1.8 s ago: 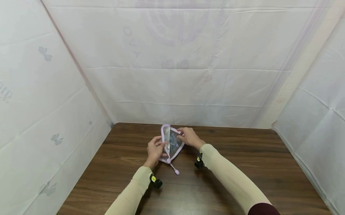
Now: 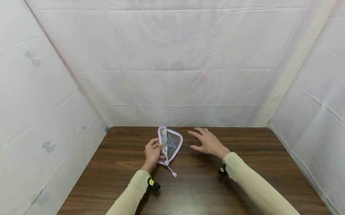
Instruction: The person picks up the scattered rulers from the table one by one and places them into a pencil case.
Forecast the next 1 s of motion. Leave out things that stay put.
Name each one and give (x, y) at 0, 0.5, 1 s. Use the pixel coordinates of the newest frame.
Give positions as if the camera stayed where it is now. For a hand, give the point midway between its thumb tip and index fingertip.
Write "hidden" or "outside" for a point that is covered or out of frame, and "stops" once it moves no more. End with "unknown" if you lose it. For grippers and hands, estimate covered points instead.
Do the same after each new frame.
right hand: (186, 139) (204, 141) (221, 142)

